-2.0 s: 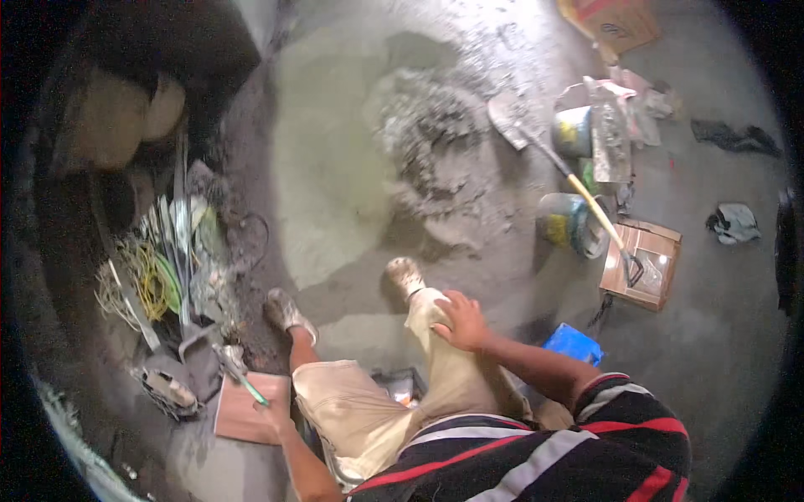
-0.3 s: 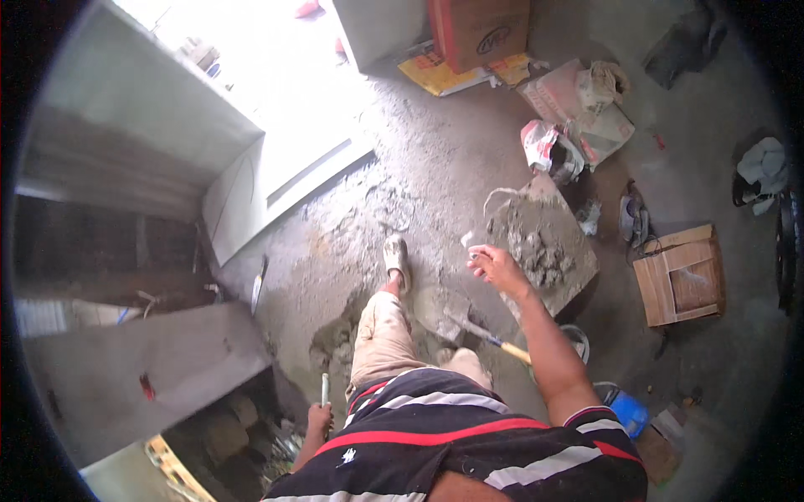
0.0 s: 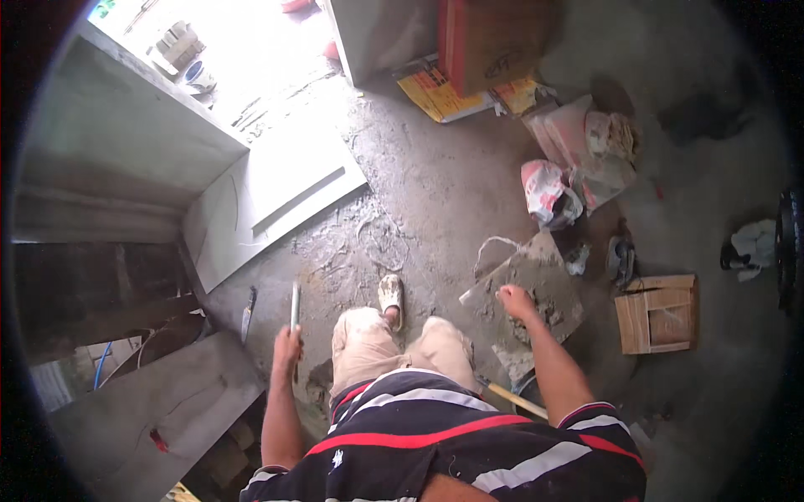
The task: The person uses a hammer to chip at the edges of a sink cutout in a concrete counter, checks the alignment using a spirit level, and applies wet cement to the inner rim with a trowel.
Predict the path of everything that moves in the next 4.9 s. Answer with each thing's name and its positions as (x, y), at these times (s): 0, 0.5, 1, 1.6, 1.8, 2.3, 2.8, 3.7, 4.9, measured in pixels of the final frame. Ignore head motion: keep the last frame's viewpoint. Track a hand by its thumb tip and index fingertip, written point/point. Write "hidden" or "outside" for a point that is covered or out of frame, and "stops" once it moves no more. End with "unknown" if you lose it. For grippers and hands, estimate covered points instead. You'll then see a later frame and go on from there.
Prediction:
green pipe tool with a nail tip: (295, 326) (307, 283) (364, 221) (376, 94) (382, 89) (385, 88) (395, 132) (513, 365) (486, 444)
claw hammer with wrapped handle: hidden hidden (403, 61) (403, 61) (403, 61) (405, 65) (408, 69) (294, 201) (324, 418)
left hand: (301, 330)/(300, 340) (312, 286)/(313, 296) (377, 213)/(379, 225) (374, 89)/(380, 92) (384, 82)/(389, 85) (385, 80)/(392, 84) (398, 122)/(399, 128) (513, 362)/(512, 349) (487, 443)/(487, 436)
right hand: (498, 289)/(501, 293) (519, 187)/(521, 194) (444, 58)/(446, 65) (396, 61)/(399, 65) (386, 64)/(392, 68) (411, 75)/(415, 77) (421, 54)/(421, 56) (308, 205)/(304, 196) (328, 415)/(318, 406)

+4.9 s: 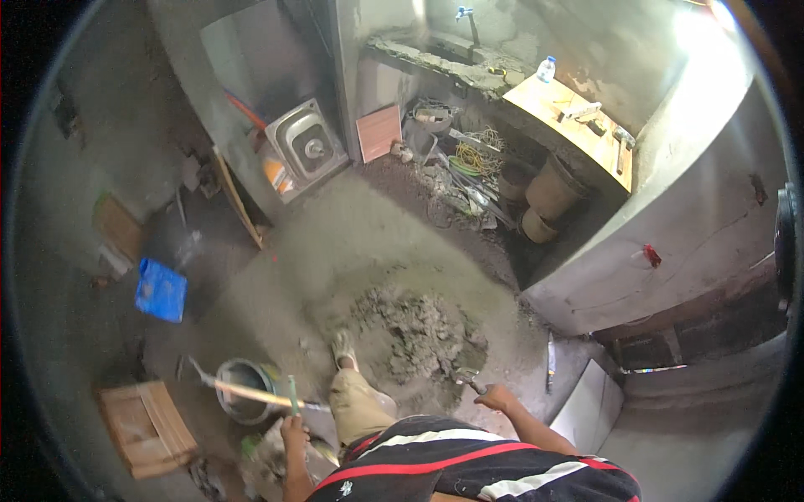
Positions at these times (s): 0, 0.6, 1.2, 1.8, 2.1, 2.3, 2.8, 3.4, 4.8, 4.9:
green pipe tool with a nail tip: (295, 407) (233, 193) (337, 33) (405, 25) (414, 31) stops
claw hammer with wrapped handle: (479, 389) (405, 261) (386, 100) (431, 4) (438, 10) (439, 12) (435, 6) (434, 15) stops
left hand: (296, 412)/(300, 418) (231, 196)/(235, 204) (336, 31)/(339, 36) (408, 21)/(409, 25) (415, 27)/(418, 32) stops
right hand: (477, 401)/(486, 397) (396, 266)/(413, 270) (381, 100)/(383, 108) (432, 10)/(435, 16) (438, 16)/(443, 21) (439, 17)/(442, 21) (435, 10)/(437, 17) (433, 18)/(436, 23) stops

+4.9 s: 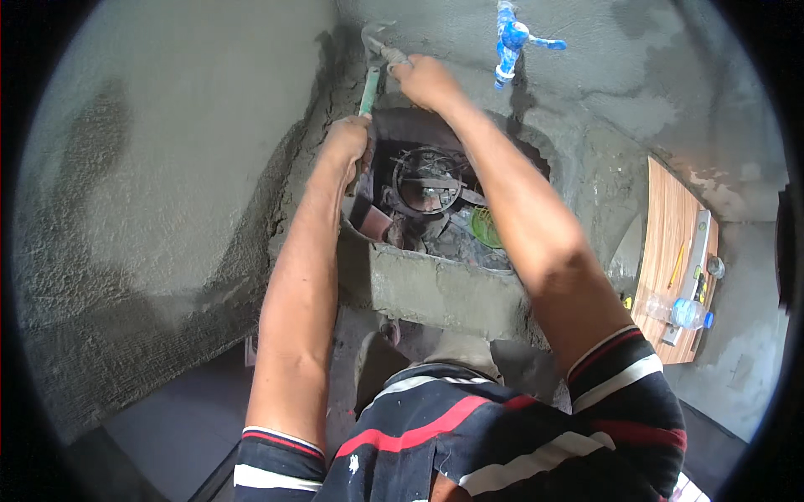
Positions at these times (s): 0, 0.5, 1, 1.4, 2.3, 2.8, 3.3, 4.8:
green pipe tool with a nail tip: (363, 120) (356, 121) (384, 125) (366, 125) (355, 116) (363, 127) (373, 130) (368, 136)
claw hammer with wrapped handle: (396, 58) (380, 18) (422, 61) (426, 69) (389, 22) (404, 40) (405, 76) (397, 58)
left hand: (372, 114)/(377, 126) (368, 112)/(374, 124) (383, 113)/(389, 125) (367, 109)/(377, 120) (367, 99)/(372, 116) (371, 115)/(378, 128) (378, 122)/(382, 134) (372, 131)/(379, 142)
right hand: (398, 62)/(410, 63) (382, 42)/(401, 40) (414, 71)/(430, 73) (427, 83)/(440, 85) (384, 34)/(402, 38) (403, 53)/(424, 63) (396, 75)/(417, 71) (387, 77)/(411, 76)

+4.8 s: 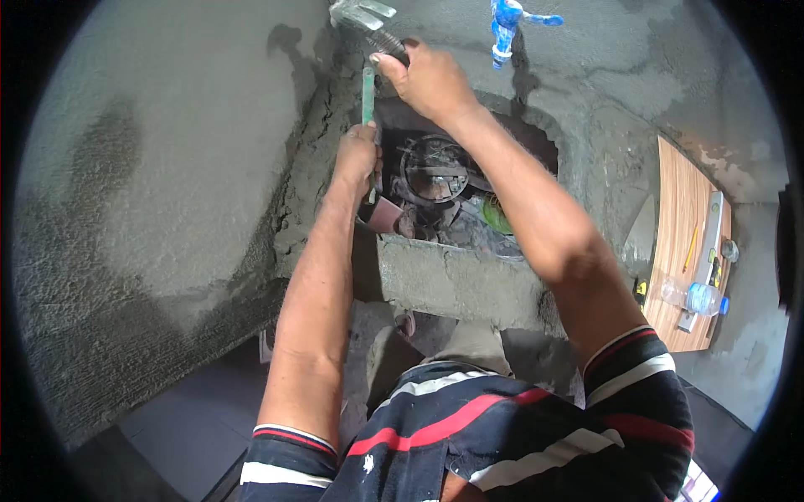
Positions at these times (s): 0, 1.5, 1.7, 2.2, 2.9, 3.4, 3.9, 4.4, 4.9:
green pipe tool with a nail tip: (368, 127) (392, 123) (385, 124) (394, 139) (389, 120) (383, 121) (386, 122) (392, 131) (384, 120)
claw hammer with wrapped handle: (389, 46) (438, 88) (457, 86) (428, 101) (460, 76) (462, 82) (458, 92) stops
left hand: (372, 122)/(380, 132) (395, 125)/(389, 137) (393, 127)/(387, 139) (391, 138)/(389, 148) (394, 127)/(387, 138) (390, 129)/(382, 139) (391, 128)/(385, 139) (397, 141)/(388, 155) (387, 128)/(380, 142)
right hand: (381, 66)/(407, 64) (432, 96)/(445, 90) (434, 90)/(447, 76) (424, 114)/(443, 107) (442, 91)/(455, 80) (445, 93)/(454, 86) (431, 105)/(442, 94) (449, 111)/(459, 100) (447, 109)/(454, 92)

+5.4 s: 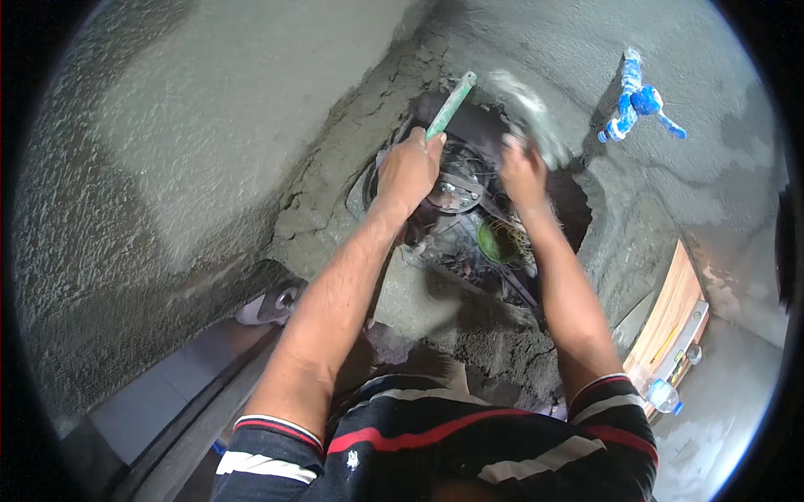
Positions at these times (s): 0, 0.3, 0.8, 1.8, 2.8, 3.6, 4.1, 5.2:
green pipe tool with a nail tip: (437, 127) (433, 127) (439, 127) (471, 116) (463, 124) (459, 129) (456, 129) (413, 164)
claw hammer with wrapped handle: (523, 129) (542, 125) (512, 109) (530, 85) (572, 93) (541, 111) (525, 95) (567, 197)
left hand: (439, 137)/(423, 147) (436, 138)/(419, 147) (440, 138)/(424, 149) (482, 125)/(465, 134) (470, 133)/(452, 145) (461, 135)/(446, 148) (459, 135)/(444, 148) (423, 150)/(424, 172)
right hand: (509, 131)/(514, 124) (515, 126)/(518, 119) (497, 118)/(509, 120) (524, 93)/(536, 111) (560, 103)/(556, 125) (518, 112)/(535, 108) (512, 104)/(533, 114) (546, 219)/(563, 193)

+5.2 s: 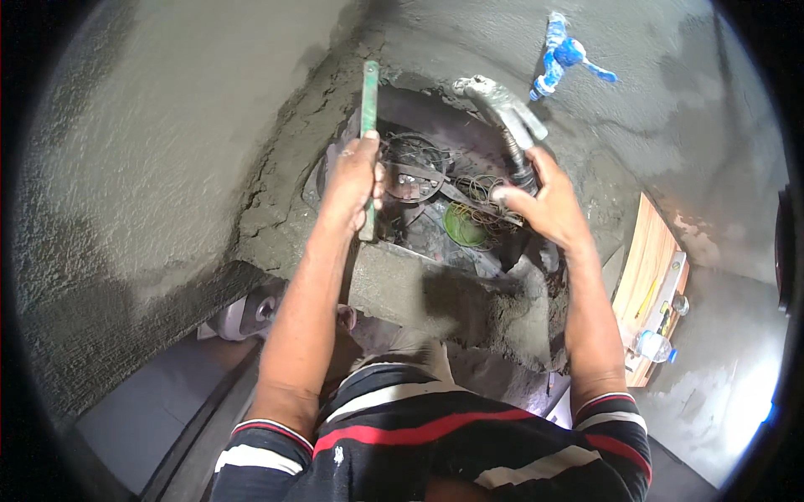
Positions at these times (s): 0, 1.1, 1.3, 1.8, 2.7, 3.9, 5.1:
green pipe tool with a nail tip: (368, 148) (389, 82) (376, 84) (397, 108) (408, 117) (427, 123) (413, 109)
claw hammer with wrapped handle: (518, 161) (453, 34) (451, 19) (489, 72) (487, 88) (431, 54) (432, 53)
left hand: (376, 134)/(379, 154) (389, 84)/(380, 108) (385, 87)/(376, 111) (397, 116)/(381, 122) (418, 118)/(410, 135) (420, 100)/(440, 125) (416, 91)/(419, 115)
right hand: (499, 182)/(514, 158) (452, 60)/(473, 24) (445, 52)/(467, 20) (475, 90)/(493, 59) (483, 110)/(494, 105) (427, 71)/(451, 71) (427, 60)/(455, 66)

